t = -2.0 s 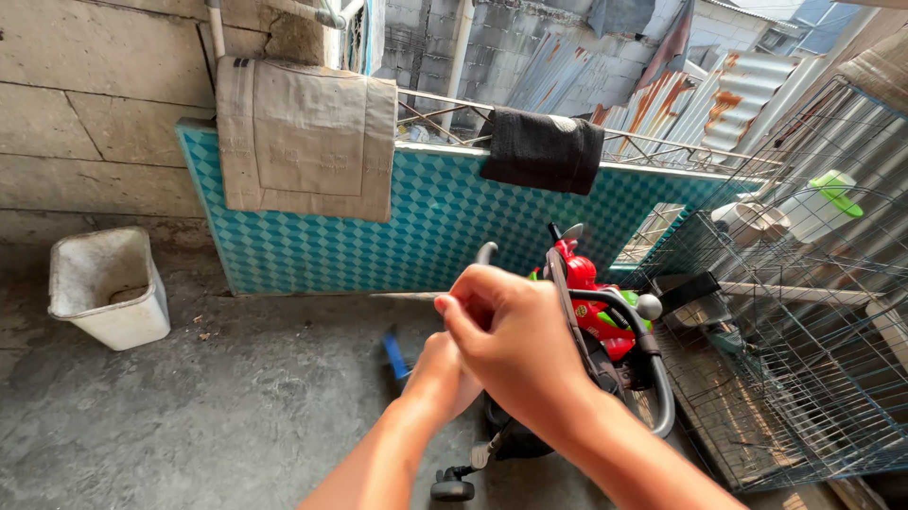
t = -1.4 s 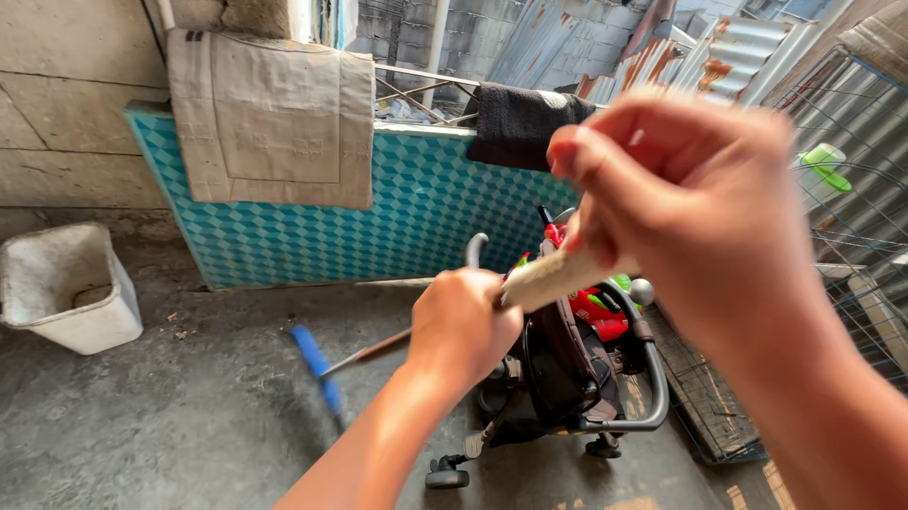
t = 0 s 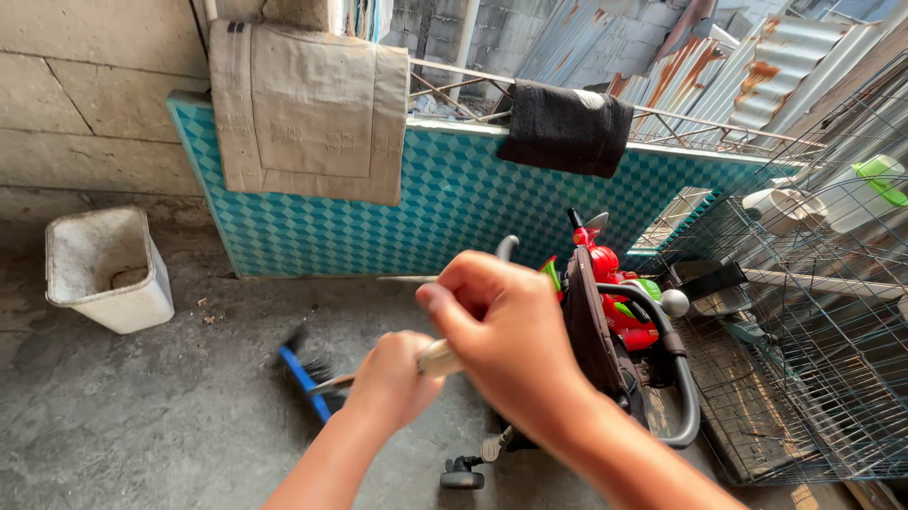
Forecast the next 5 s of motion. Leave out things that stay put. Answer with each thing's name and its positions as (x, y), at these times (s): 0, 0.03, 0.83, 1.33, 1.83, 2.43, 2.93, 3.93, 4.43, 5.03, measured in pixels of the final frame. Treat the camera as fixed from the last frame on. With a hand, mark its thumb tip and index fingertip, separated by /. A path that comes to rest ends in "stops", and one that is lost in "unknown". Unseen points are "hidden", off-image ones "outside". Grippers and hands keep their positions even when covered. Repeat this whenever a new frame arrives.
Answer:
broom with blue head: (357, 377) (350, 383) (400, 354) (418, 336) (377, 393) (466, 333) (329, 433) (351, 390) (399, 310) (415, 344)
left hand: (433, 371)/(435, 372) (424, 378)/(426, 379) (465, 366)/(465, 352) (521, 283)/(514, 293) (453, 373)/(449, 386) (533, 301)/(521, 317) (415, 396)/(422, 402) (454, 356)/(449, 358) (473, 299)/(476, 282) (545, 313)/(527, 322)
right hand: (425, 297)/(438, 313) (417, 306)/(429, 321) (411, 317)/(428, 325) (580, 126)/(576, 155) (439, 285)/(458, 300) (520, 97)/(504, 121) (377, 323)/(388, 347) (468, 260)/(471, 277) (415, 272)/(417, 266) (542, 185)/(531, 189)

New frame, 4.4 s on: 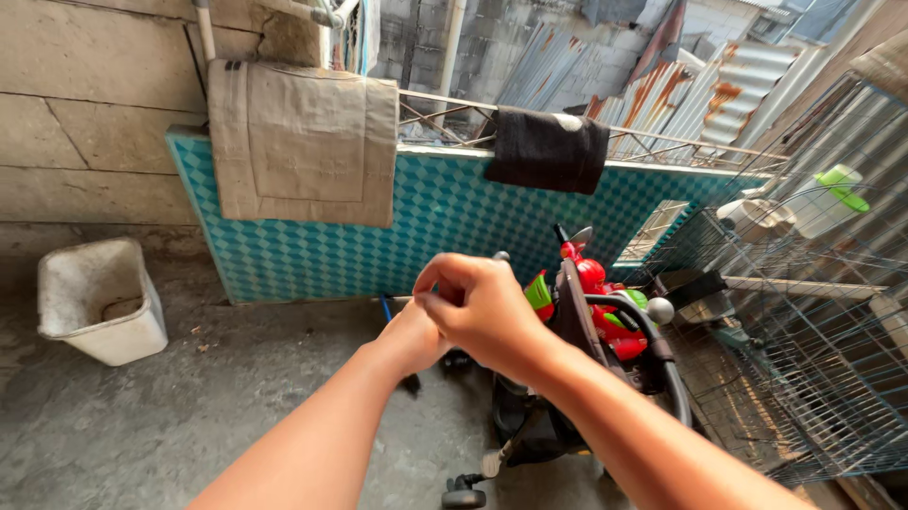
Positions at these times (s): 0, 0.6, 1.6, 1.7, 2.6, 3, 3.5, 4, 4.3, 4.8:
broom with blue head: (404, 337) (424, 370) (565, 465) outside outside outside outside outside outside hidden
left hand: (473, 324)/(475, 308) (542, 336)/(526, 345) (595, 333)/(559, 342) (589, 355)/(567, 367) outside outside outside outside outside outside
right hand: (420, 301)/(421, 295) (538, 225)/(528, 227) (761, 51)/(719, 79) (720, 58)/(677, 103) unknown

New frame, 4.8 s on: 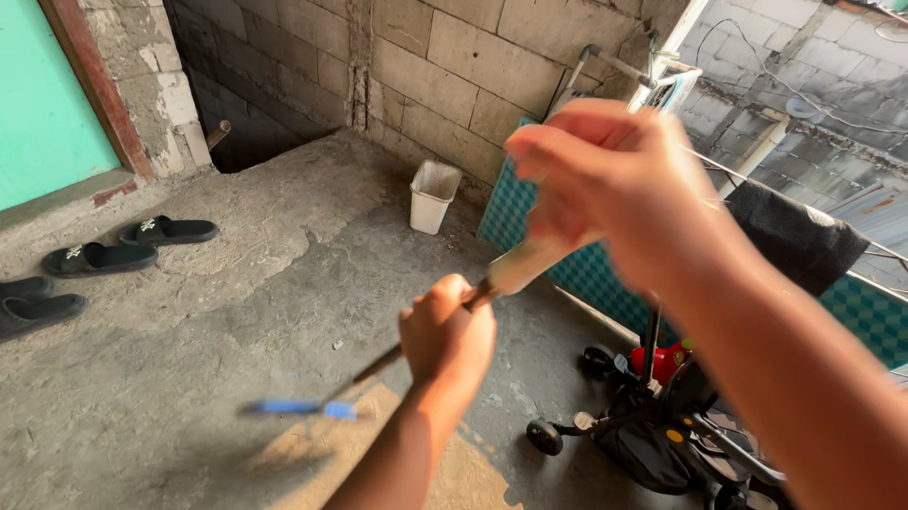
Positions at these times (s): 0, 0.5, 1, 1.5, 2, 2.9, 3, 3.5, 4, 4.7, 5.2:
broom with blue head: (399, 351) (430, 462) outside (402, 431) outside outside outside (12, 441) outside outside outside
left hand: (474, 289)/(471, 311) (478, 413)/(474, 431) (496, 460)/(491, 474) (449, 373)/(445, 381) (363, 463)/(352, 468) (200, 420)/(182, 449) (161, 485)/(152, 508) (181, 375)/(186, 373) (113, 403)/(112, 411) outside outside
right hand: (528, 141)/(527, 168) (513, 388)/(531, 410) (554, 319)/(556, 340) (441, 370)/(456, 381) (334, 341)/(344, 362) (102, 269)/(130, 301) (70, 381)/(71, 391) outside (42, 277)/(52, 298) outside outside

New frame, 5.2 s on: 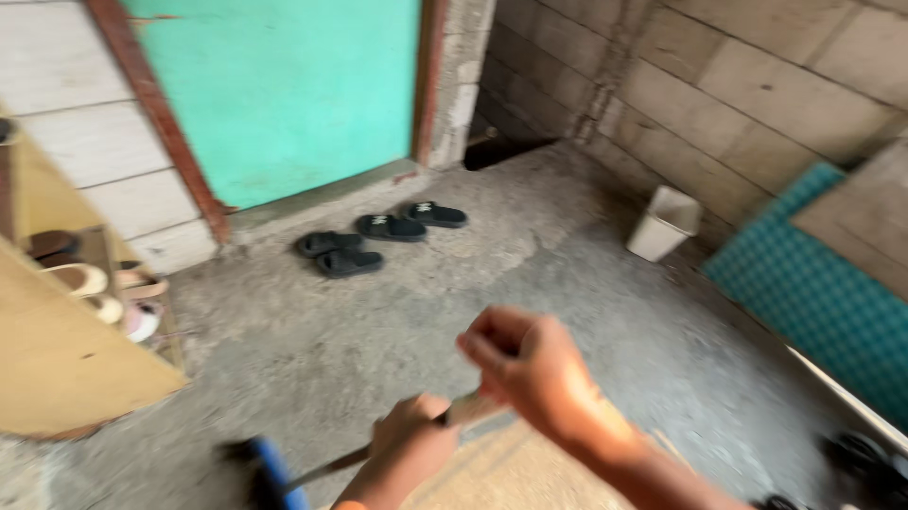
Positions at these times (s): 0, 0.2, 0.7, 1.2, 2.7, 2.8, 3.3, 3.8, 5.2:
broom with blue head: (366, 452) (432, 372) (396, 358) (485, 282) (62, 414) (7, 439) outside outside (264, 276)
left hand: (447, 422)/(445, 431) (509, 347)/(507, 356) (468, 340)/(461, 348) (537, 283)/(534, 291) (207, 384)/(210, 390) (172, 414)/(179, 420) (178, 270)/(179, 293) (122, 424)/(131, 424) (380, 264)/(369, 283)
right hand: (461, 345)/(469, 359) (484, 296)/(498, 304) (534, 245)/(517, 242) (536, 222)/(543, 227) (187, 298)/(189, 285) (105, 328)/(118, 339) outside outside (368, 98)/(365, 114)

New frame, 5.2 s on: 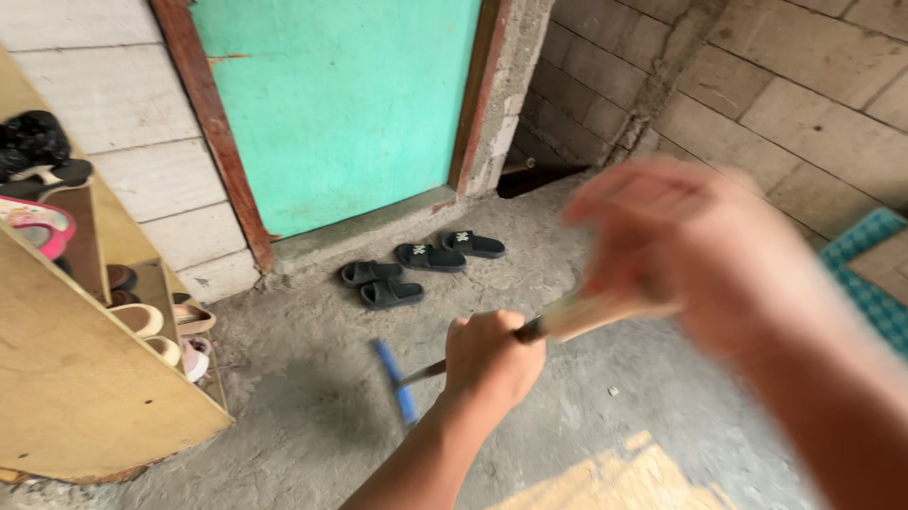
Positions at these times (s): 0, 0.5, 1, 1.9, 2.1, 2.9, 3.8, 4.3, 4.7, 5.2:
broom with blue head: (443, 367) (370, 410) (275, 251) (204, 203) (210, 178) (196, 195) (243, 205) (236, 212) (306, 209) (313, 240)
left hand: (530, 338)/(518, 357) (440, 412)/(444, 402) (384, 236)/(369, 252) (299, 211)/(295, 227) (321, 171)/(307, 198) (290, 217)/(286, 228) (333, 224)/(332, 235) (318, 250)/(312, 259) (395, 230)/(382, 247) (387, 272)/(390, 279)
right hand: (597, 210)/(580, 220) (437, 358)/(444, 368) (389, 120)/(389, 127) (234, 109)/(243, 126) (279, 18)/(288, 41) (250, 108)/(254, 115) (260, 114)/(269, 131) (280, 155)/(285, 169) (398, 96)/(406, 107) (354, 166)/(358, 177)

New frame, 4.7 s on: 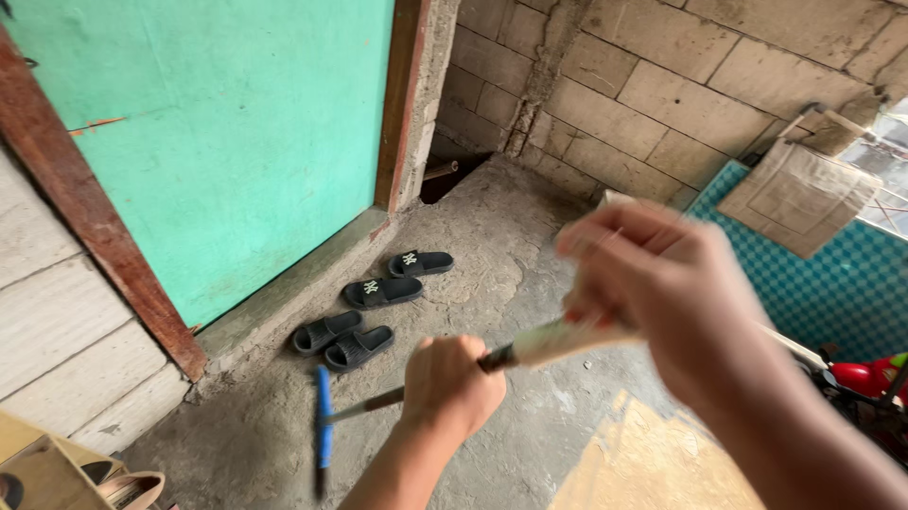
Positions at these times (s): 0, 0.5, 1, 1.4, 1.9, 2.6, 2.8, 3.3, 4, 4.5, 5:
broom with blue head: (400, 395) (401, 421) (354, 451) (486, 401) (546, 447) (671, 394) (642, 486) (652, 395) outside (604, 344) (390, 447)
left hand: (483, 363)/(475, 390) (473, 408)/(470, 412) (436, 427)/(428, 438) (537, 398)/(532, 412) (598, 399)/(589, 419) (716, 362)/(700, 377) (671, 420)/(656, 429) (668, 374)/(659, 388) (574, 471)/(566, 492) (642, 310)/(633, 329) (448, 437)/(451, 440)
right hand: (577, 254)/(568, 257) (495, 340)/(500, 350) (499, 348)/(501, 359) (552, 394)/(565, 397) (743, 346)/(719, 336) outside (803, 315)/(772, 311) (753, 319)/(761, 349) (623, 422)/(630, 439) (747, 218)/(732, 227) (482, 363)/(497, 389)

